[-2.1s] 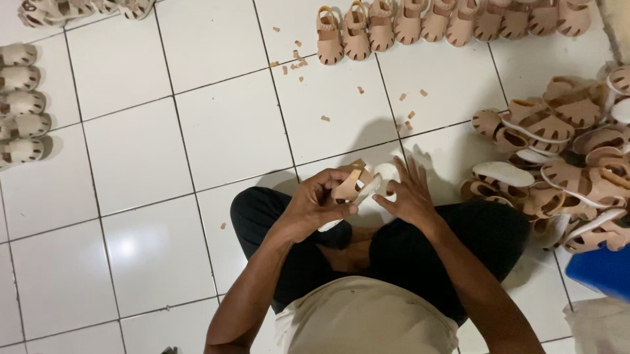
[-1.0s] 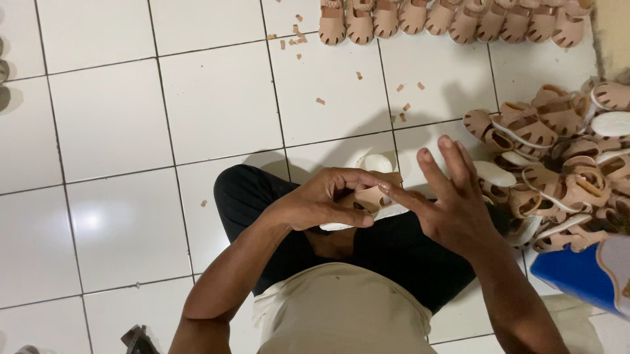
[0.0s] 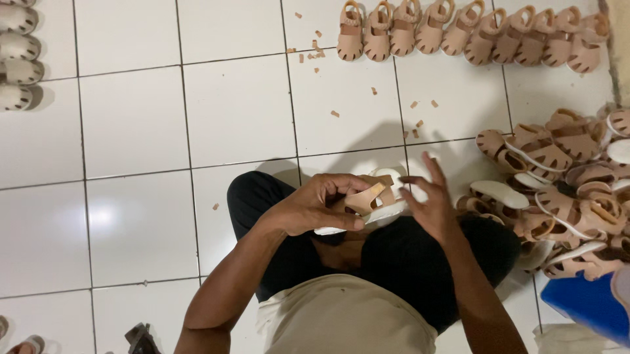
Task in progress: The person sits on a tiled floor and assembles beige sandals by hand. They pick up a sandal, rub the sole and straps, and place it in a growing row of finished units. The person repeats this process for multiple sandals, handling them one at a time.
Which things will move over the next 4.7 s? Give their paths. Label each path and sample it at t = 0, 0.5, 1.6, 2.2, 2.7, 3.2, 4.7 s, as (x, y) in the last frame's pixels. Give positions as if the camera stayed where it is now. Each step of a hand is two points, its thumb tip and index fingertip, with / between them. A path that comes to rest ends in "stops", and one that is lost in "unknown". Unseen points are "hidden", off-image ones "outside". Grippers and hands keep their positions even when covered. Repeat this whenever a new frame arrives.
beige sandal with white sole: (362, 205) (363, 213) (366, 196) (366, 180) (383, 157) (388, 156) (351, 125)
left hand: (364, 228)/(380, 194) (370, 238)/(390, 203) (362, 199)/(357, 178) (313, 134)/(349, 138) (326, 133)/(332, 147) (327, 138)/(326, 155) (349, 104)/(340, 93)
right hand: (398, 194)/(396, 180) (403, 205)/(380, 202) (388, 194)/(417, 150) (405, 188)/(430, 159) (402, 170)/(447, 150) (402, 168)/(445, 150) (368, 183)/(382, 182)

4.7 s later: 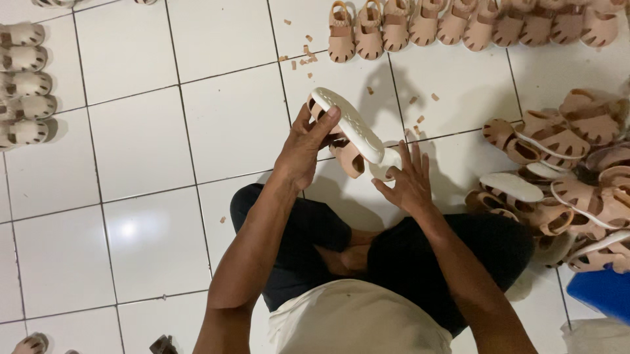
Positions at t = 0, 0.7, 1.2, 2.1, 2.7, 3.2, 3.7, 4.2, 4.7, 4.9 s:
beige sandal with white sole: (344, 130) (356, 139) (362, 142) (358, 144) (372, 164) (374, 173) (357, 168) (312, 49) (318, 45) (316, 43)
left hand: (337, 110)/(330, 97) (345, 114)/(347, 111) (354, 117)/(355, 114) (339, 120)/(340, 119) (352, 172)/(334, 138) (360, 208)/(366, 192) (350, 197)/(347, 150) (319, 74)/(299, 58) (329, 75)/(302, 49) (327, 73)/(297, 48)
right hand: (372, 183)/(388, 180) (387, 183)/(375, 160) (386, 183)/(379, 164) (364, 183)/(375, 157) (402, 160)/(416, 125) (402, 165)/(410, 132) (401, 151)/(404, 121) (446, 181)/(463, 158) (536, 168)/(593, 137) (541, 157)/(608, 128)

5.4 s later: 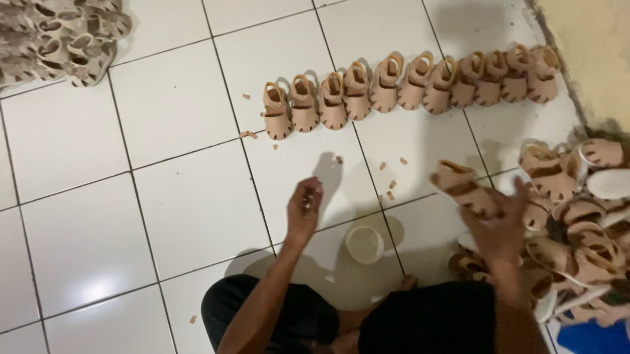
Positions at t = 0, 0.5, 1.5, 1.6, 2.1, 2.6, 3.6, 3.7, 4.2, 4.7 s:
beige sandal with white sole: (468, 191) (331, 234) (337, 286) (333, 285) (348, 323) outside (361, 350) (357, 323) (324, 280) (313, 248)
left hand: (322, 186)/(322, 179) (295, 213)/(335, 209) (337, 313)/(334, 267) (337, 312)/(335, 267) (346, 343)/(357, 289) outside/(368, 318) (360, 352)/(347, 343) (355, 344)/(343, 330) (309, 236)/(312, 220) (281, 225)/(300, 204)
right hand: (462, 210)/(519, 177) (385, 245)/(415, 199) (349, 254)/(361, 223) (347, 252)/(357, 222) (408, 299)/(388, 288) (406, 314)/(385, 317) (400, 318)/(401, 260) (407, 270)/(398, 238) (353, 305)/(371, 273) (344, 252)/(357, 235)

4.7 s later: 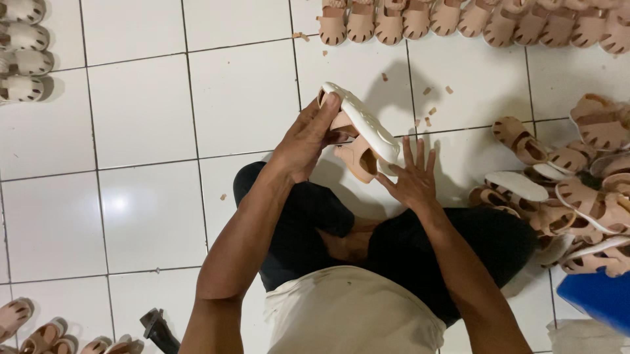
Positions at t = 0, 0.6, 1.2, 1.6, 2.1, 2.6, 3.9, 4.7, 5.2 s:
beige sandal with white sole: (356, 130) (369, 131) (378, 137) (365, 129) (362, 127) (383, 133) (388, 162) (317, 95) (305, 23)
left hand: (333, 96)/(348, 99) (348, 100)/(356, 95) (367, 109)/(374, 105) (346, 100)/(350, 89) (339, 96)/(347, 87) (365, 102)/(370, 98) (377, 187)/(378, 159) (336, 115)/(302, 94) (313, 46)/(278, 24)
right hand: (371, 175)/(386, 164) (412, 200)/(407, 180) (403, 184)/(394, 169) (419, 193)/(417, 170) (389, 180)/(396, 178) (409, 180)/(400, 163) (414, 146)/(424, 119) (421, 128)/(448, 105) (429, 194)/(454, 168)

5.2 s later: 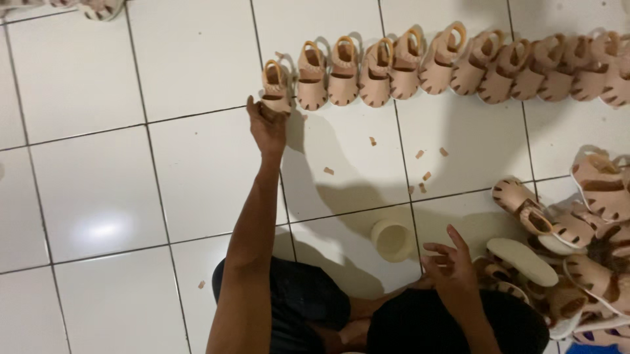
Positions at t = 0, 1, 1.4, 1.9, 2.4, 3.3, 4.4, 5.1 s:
beige sandal with white sole: (520, 205) (517, 194) (418, 261) (381, 271) (380, 298) (352, 289) (380, 335) (382, 329)
left hand: (288, 100)/(246, 80) (297, 190)/(299, 187) (389, 269)/(386, 214) (378, 281)/(353, 211) (385, 312)/(381, 253) (350, 297)/(349, 251) (380, 340)/(394, 297) (382, 321)/(374, 253)
right hand: (425, 260)/(449, 226) (514, 196)/(545, 158) (439, 257)/(449, 186) (413, 290)/(458, 249) (386, 276)/(406, 245) (398, 250)/(397, 239) (413, 290)/(399, 290) (408, 318)/(445, 280)

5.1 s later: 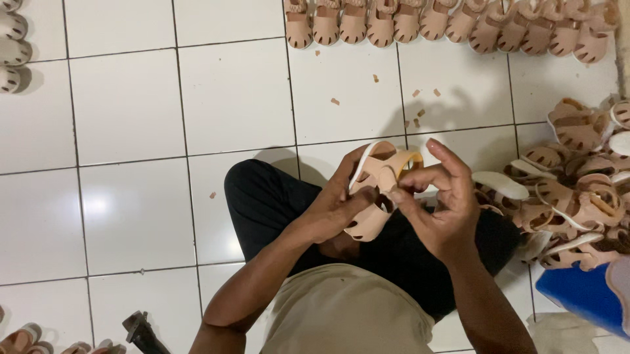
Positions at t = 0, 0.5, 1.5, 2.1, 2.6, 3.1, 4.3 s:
beige sandal with white sole: (378, 191) (366, 193) (327, 119) (336, 123) (334, 124) (334, 128) (329, 122)
left hand: (378, 191)/(374, 143) (333, 164)/(340, 144) (317, 101)/(314, 107) (332, 110)/(317, 112) (330, 109)/(318, 116) (332, 113)/(319, 117) (323, 107)/(318, 114)
right hand: (400, 191)/(432, 148) (396, 170)/(390, 138) (383, 178)/(384, 172) (363, 171)/(356, 147) (361, 169)/(355, 146) (360, 174)/(357, 163) (366, 192)/(360, 169)

